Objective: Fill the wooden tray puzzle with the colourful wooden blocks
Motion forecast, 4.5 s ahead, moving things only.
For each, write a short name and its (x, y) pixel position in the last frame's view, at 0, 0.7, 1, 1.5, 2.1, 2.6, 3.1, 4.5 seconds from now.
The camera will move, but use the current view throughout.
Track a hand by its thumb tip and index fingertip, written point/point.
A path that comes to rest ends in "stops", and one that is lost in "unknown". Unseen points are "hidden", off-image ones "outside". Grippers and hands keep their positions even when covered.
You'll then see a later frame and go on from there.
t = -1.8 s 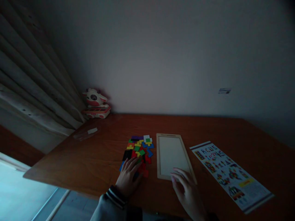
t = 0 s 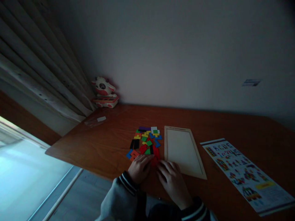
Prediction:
orange U-shaped block: (154, 163) (155, 168) (168, 163) (172, 164) (171, 164) stops
orange U-shaped block: hidden hidden hidden hidden hidden (156, 160) (169, 170) (193, 170)
left hand: (150, 162)/(155, 156) (150, 162)/(155, 159) (151, 161)/(155, 158) (151, 161)/(155, 158) (153, 164)/(155, 158) (152, 164)/(158, 162) (164, 170)/(171, 169) (170, 174)/(174, 171)
right hand: (160, 171)/(156, 165) (160, 172)/(157, 167) (174, 170)/(171, 166) (178, 168)/(174, 162) (174, 171)/(173, 163) (174, 173)/(171, 165) (174, 176)/(172, 172) (192, 174)/(189, 167)

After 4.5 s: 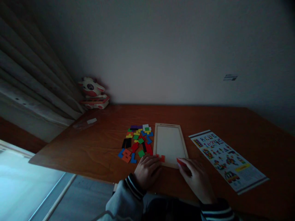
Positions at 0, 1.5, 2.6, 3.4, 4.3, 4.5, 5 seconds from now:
orange U-shaped block: (127, 153) (126, 156) (127, 158) (138, 164) (179, 158) (177, 157) (172, 158)
orange U-shaped block: (126, 158) hidden (120, 159) (126, 164) (153, 161) (154, 159) (155, 155)
left hand: (161, 169)/(164, 165) (121, 158)/(127, 152) (123, 159)/(128, 155) (130, 166)/(132, 164) (154, 162)/(154, 163) (152, 160)/(152, 160) (152, 163)/(153, 155)
right hand: (180, 166)/(178, 160) (130, 165)/(125, 158) (130, 162)/(126, 159) (136, 168)/(134, 165) (182, 161)/(179, 159) (181, 162)/(177, 159) (176, 163)/(173, 156)

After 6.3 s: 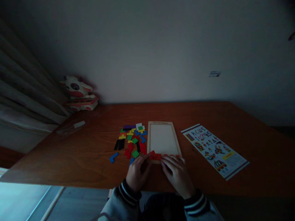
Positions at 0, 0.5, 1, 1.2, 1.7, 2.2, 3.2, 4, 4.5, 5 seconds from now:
orange U-shaped block: (152, 155) (157, 166) (157, 167) (156, 168) (157, 169) (172, 172) (168, 142) (156, 130) (152, 126) (154, 129)
left hand: (150, 164)/(151, 155) (153, 169)/(156, 168) (153, 170)/(155, 168) (153, 172)/(154, 168) (157, 170)/(158, 170) (172, 176)/(173, 173) (158, 169)/(161, 164) (156, 168)/(160, 163) (156, 168)/(160, 164) (143, 162)/(146, 155)
right hand: (164, 163)/(160, 160) (161, 170)/(158, 162) (162, 170)/(160, 169) (162, 171)/(160, 170) (177, 169)/(173, 161) (177, 175)/(172, 170) (172, 144)/(171, 145) (155, 139)/(152, 133) (154, 135)/(151, 128) (175, 147)/(173, 138)

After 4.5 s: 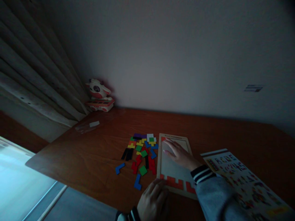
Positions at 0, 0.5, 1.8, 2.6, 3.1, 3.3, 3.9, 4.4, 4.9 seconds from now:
red Z-shaped block: (135, 167) (135, 167) hidden (139, 164) (140, 165) (140, 164) (166, 181) (164, 179) (169, 181)
red Z-shaped block: (152, 165) (152, 165) (151, 168) (148, 168) (148, 172) (149, 170) (195, 181) stops
left hand: (166, 196)/(171, 191) (151, 182)/(156, 175) (138, 170)/(138, 162) (138, 170)/(139, 161) (138, 171)/(139, 160) (138, 171)/(138, 161) (163, 187)/(164, 177) (162, 185)/(163, 174) (172, 189)/(166, 175)
right hand: (166, 151)/(164, 142) (191, 172)/(189, 159) (152, 172)/(148, 163) (147, 174)/(143, 164) (146, 174)/(143, 166) (146, 172)/(145, 162) (201, 186)/(197, 181) stops

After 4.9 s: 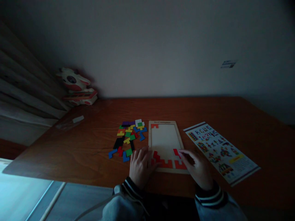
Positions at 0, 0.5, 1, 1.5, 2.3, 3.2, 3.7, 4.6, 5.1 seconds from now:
red Z-shaped block: (177, 153) (176, 152) (164, 155) (163, 157) stops
red Z-shaped block: hidden (136, 154) (136, 154) (136, 154) (136, 154) (136, 154) (139, 158) (142, 161) (151, 160)
left hand: (159, 162)/(153, 153) (159, 166)/(159, 158) (161, 170)/(163, 162) (163, 173)/(166, 169) (165, 178)/(167, 170) (164, 177)/(165, 168) (139, 161)/(140, 154) (142, 165)/(142, 157) (151, 173)/(152, 167)
right hand: (182, 155)/(179, 152) (180, 154)/(178, 152) (167, 156)/(165, 155) (165, 157)/(164, 156) (183, 160)/(177, 155) (180, 165)/(178, 163) (182, 164)/(179, 162) (176, 166)/(174, 162) (153, 169)/(151, 164)

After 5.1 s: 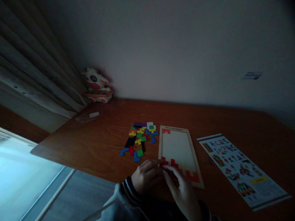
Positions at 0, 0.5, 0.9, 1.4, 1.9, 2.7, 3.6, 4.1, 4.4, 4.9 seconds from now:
orange U-shaped block: (133, 131) (133, 131) (133, 131) (133, 131) (133, 131) (133, 131) (132, 137) (132, 136) (137, 135) (181, 137)
red Z-shaped block: (164, 164) (172, 134) (169, 140) (166, 137) (164, 135) stops
left hand: (162, 177)/(164, 171) (161, 171)/(164, 168) (161, 172)/(163, 170) (162, 172)/(163, 170) (161, 172)/(164, 170) (132, 152)/(135, 147) (134, 151)/(134, 143) (133, 152)/(134, 144) (133, 152)/(134, 144) (129, 162)/(132, 159)
right hand: (165, 173)/(162, 167) (173, 135)/(172, 132) (168, 138)/(165, 137) (167, 139)/(165, 134) (166, 141)/(161, 137) (153, 143)/(149, 139) (134, 138)/(133, 134) (134, 137)/(134, 135) (139, 134)/(138, 134) (185, 135)/(183, 133)

